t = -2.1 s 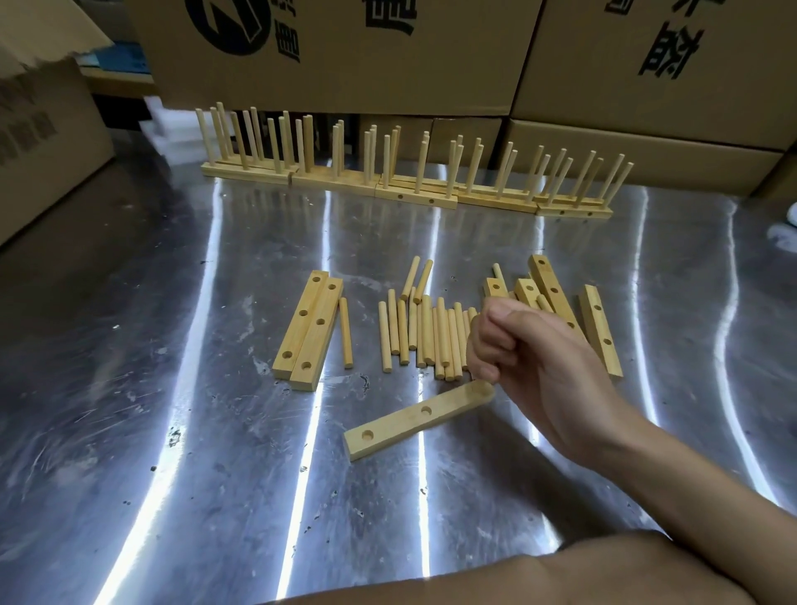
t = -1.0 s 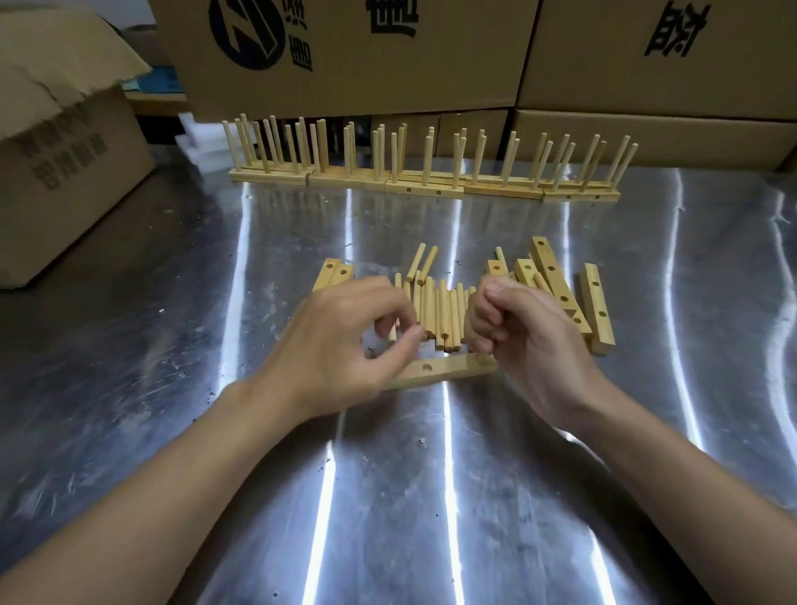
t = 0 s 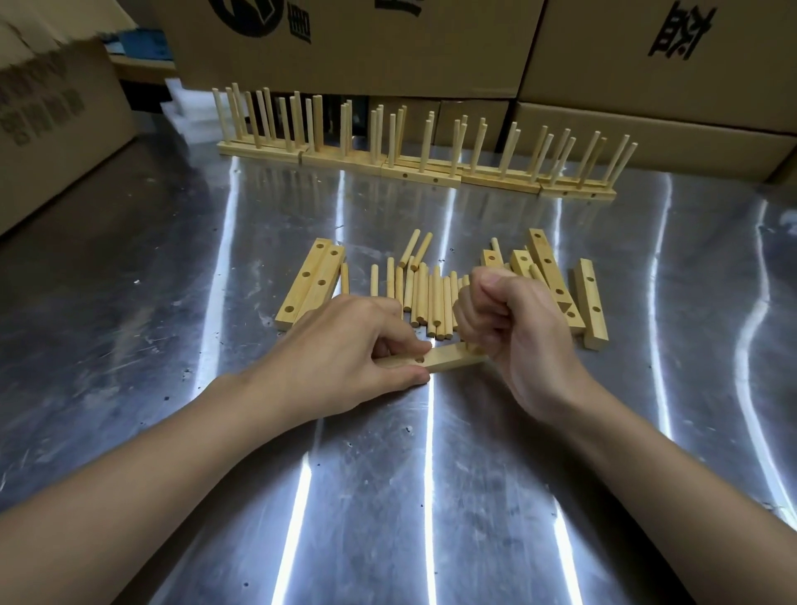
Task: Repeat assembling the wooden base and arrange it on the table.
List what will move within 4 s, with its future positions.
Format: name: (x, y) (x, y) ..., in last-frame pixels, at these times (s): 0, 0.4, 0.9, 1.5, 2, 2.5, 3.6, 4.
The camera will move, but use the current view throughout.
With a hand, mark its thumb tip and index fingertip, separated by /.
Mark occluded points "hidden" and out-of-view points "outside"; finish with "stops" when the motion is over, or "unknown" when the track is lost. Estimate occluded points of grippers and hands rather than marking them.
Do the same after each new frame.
wooden dowel: (489, 313) (502, 287) (493, 285) hidden hidden hidden (491, 324) (505, 333)
left hand: (427, 371)/(430, 348) (430, 373)/(427, 352) (427, 374)/(425, 356) (431, 370)/(426, 353) (430, 371)/(426, 351) (432, 373)/(427, 349) (403, 370)/(411, 349) (408, 369)/(419, 360)
right hand: (486, 280)/(512, 312) (439, 285)/(506, 313) (448, 312)/(497, 310) (442, 273)/(502, 303) (448, 295)/(500, 308) (451, 294)/(497, 313) (448, 266)/(466, 270) (457, 277)/(478, 280)

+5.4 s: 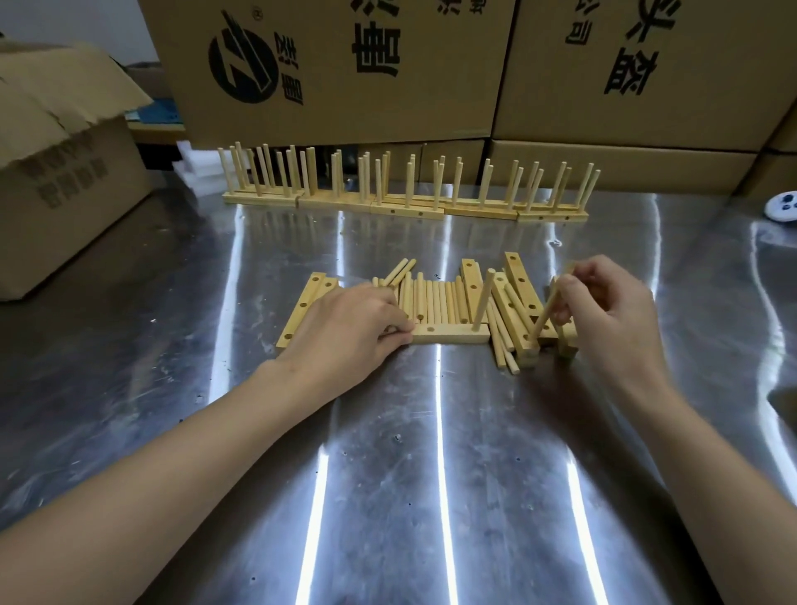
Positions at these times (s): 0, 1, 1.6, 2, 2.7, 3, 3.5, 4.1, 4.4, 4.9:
pale wooden base bar with holes: (438, 333) (405, 384) (418, 351) (416, 352) (415, 351) (408, 353) (393, 357) (406, 352) (402, 355) (399, 354)
wooden dowel: (483, 299) (411, 292) (370, 321) stops
wooden dowel: (549, 306) (501, 317) (466, 313) (422, 313) (419, 317) (412, 339) (413, 333) (413, 326) hidden hidden
left hand: (415, 327)/(415, 318) (425, 302)/(423, 313) (389, 359)/(381, 340) (386, 357)/(382, 341) (387, 356)/(385, 342) (392, 356)/(383, 344) (394, 355)/(381, 351) (391, 355)/(377, 351) stops
right hand: (564, 279)/(555, 290) (510, 286)/(479, 284) (457, 326)/(455, 300) (424, 310)/(409, 298) (406, 291)/(398, 300) (408, 270)/(415, 296) (386, 293)/(409, 314) (416, 230)/(403, 293) (402, 235)/(410, 296) (406, 232)/(404, 302)

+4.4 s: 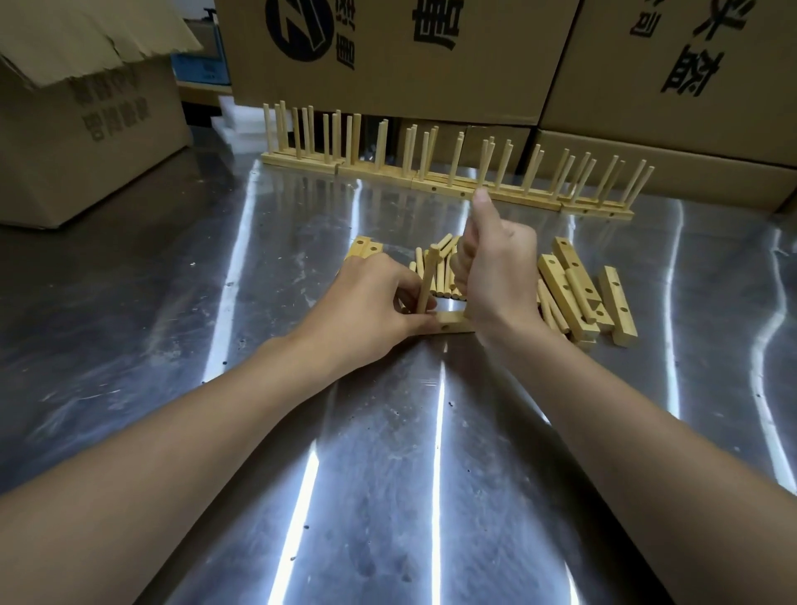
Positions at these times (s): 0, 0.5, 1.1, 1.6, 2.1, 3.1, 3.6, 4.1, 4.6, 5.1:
pale wooden base bar with holes: (456, 323) (452, 322) (448, 322) (457, 328) (425, 328) (427, 327) (431, 329) stops
wooden dowel: (427, 281) (428, 281) (426, 282) (406, 283) (365, 287) (367, 285) (373, 286) stops
wooden dowel: hidden hidden hidden (462, 289) (424, 291) (426, 289) (431, 288) stops
wooden dowel: hidden hidden hidden (427, 262) (427, 262) (493, 197) (500, 280) (506, 284) (503, 284) (507, 312)
left hand: (444, 319)/(428, 315) (444, 320)/(424, 315) (444, 323)/(429, 317) (419, 327)/(419, 316) (382, 325)/(386, 316) (387, 328)/(390, 316) (393, 329)/(396, 320) stops
right hand: (475, 192)/(480, 256) (484, 187)/(472, 262) (459, 242)/(484, 271) (491, 163)/(471, 221) (432, 274)/(407, 249) (485, 203)/(476, 180) (500, 271)/(484, 260) (496, 272)/(485, 269) (485, 282)/(491, 272) (486, 197)/(498, 259)

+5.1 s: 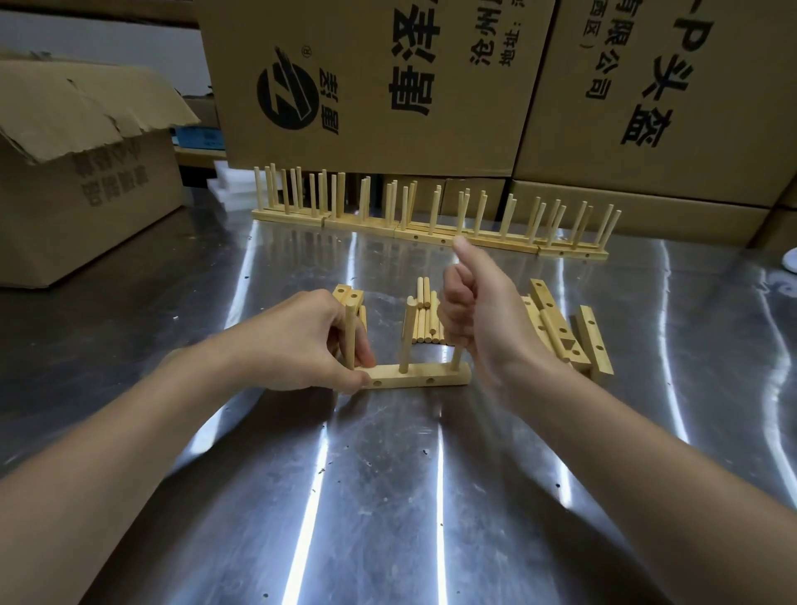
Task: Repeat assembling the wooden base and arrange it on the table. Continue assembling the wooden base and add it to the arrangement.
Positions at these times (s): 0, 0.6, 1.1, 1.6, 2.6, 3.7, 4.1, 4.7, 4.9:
pale wooden base bar with holes: (408, 375) (407, 378) (411, 375) (424, 340) (504, 247) stops
wooden dowel: (350, 336) (352, 335) (353, 335) (374, 318) (482, 219) (480, 219) stops
wooden dowel: (407, 336) (407, 338) (409, 335) (433, 309) (510, 222) stops
wooden dowel: (457, 357) (460, 351) (463, 347) (494, 293) (544, 221) (546, 216) (544, 217) stops
yellow wooden base bar with holes: (499, 304) (499, 304) (499, 304) (499, 304) (499, 304) (499, 304) (499, 304) (499, 304) (502, 321)
left hand: (374, 376)/(371, 372) (372, 377)/(371, 375) (374, 377)/(367, 367) (397, 360)/(395, 341) (332, 271)/(342, 281) (335, 287)/(344, 293) (333, 304)/(351, 303) (343, 307)/(355, 298) (343, 308)/(356, 297)
right hand: (450, 247)/(464, 304) (435, 304)/(469, 321) (436, 279)/(448, 317) (458, 318)/(468, 320) (536, 232)/(541, 242) (525, 241)/(536, 249) (472, 246)/(490, 258) (491, 330)/(494, 301) (492, 362)/(493, 321)

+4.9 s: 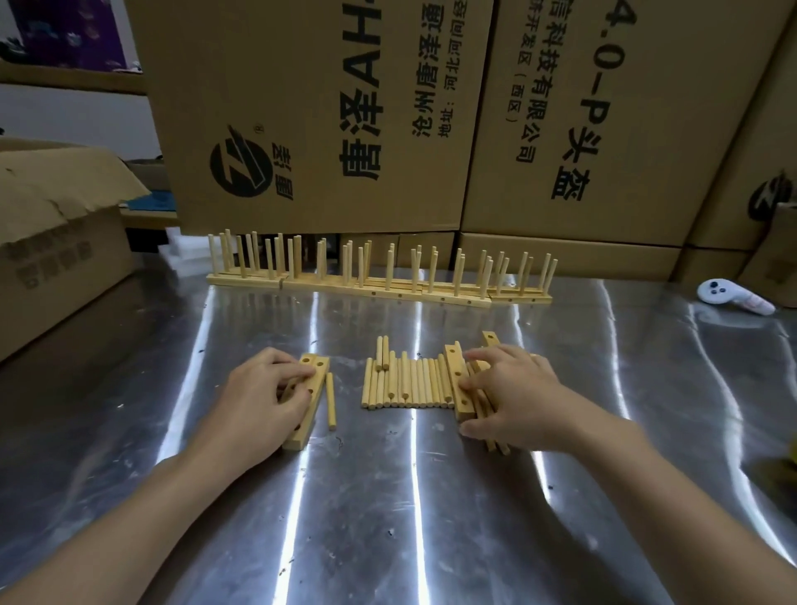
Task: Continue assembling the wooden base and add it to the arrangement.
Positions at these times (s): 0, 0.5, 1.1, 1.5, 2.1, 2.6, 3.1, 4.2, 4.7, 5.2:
yellow wooden base bar with holes: (458, 380) (448, 473) (398, 486) (385, 465) (386, 466) (386, 464) (395, 469) (382, 447) stops
wooden dowel: (491, 421) (491, 421) (491, 421) (473, 406) (473, 422) (460, 433) (452, 432) (432, 391) (430, 400) (433, 399)
darker wooden dowel: (476, 416) (476, 416) (476, 416) (476, 416) (476, 416) (451, 433) (438, 433) (443, 423) stops
left hand: (303, 379)/(315, 366) (304, 376)/(317, 364) (429, 504)/(430, 455) (415, 484)/(414, 426) (410, 475)/(412, 432) (367, 446)/(400, 429) (404, 471)/(387, 452) (390, 448)/(363, 440) stops
right hand: (452, 422)/(451, 377) (447, 546)/(441, 494) (487, 352)/(475, 349) (463, 412)/(454, 385) (490, 446)/(466, 383) (459, 437)/(444, 435) (446, 442)/(442, 436) (439, 376)/(423, 356) (441, 384)/(422, 367) (441, 385)/(426, 372)

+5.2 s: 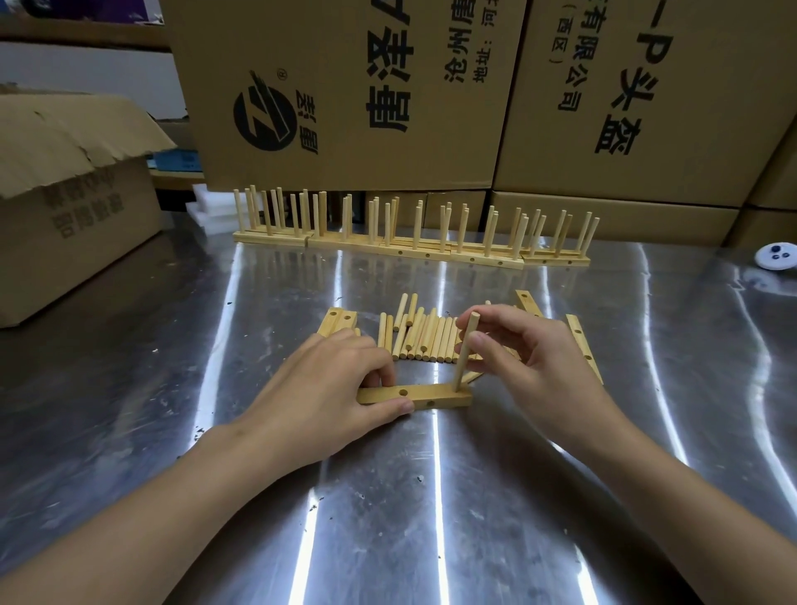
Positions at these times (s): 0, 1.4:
wooden dowel: (464, 352) (440, 321)
left hand: (419, 400)/(391, 391) (416, 355)/(419, 361)
right hand: (474, 337)/(458, 323) (532, 268)/(488, 254)

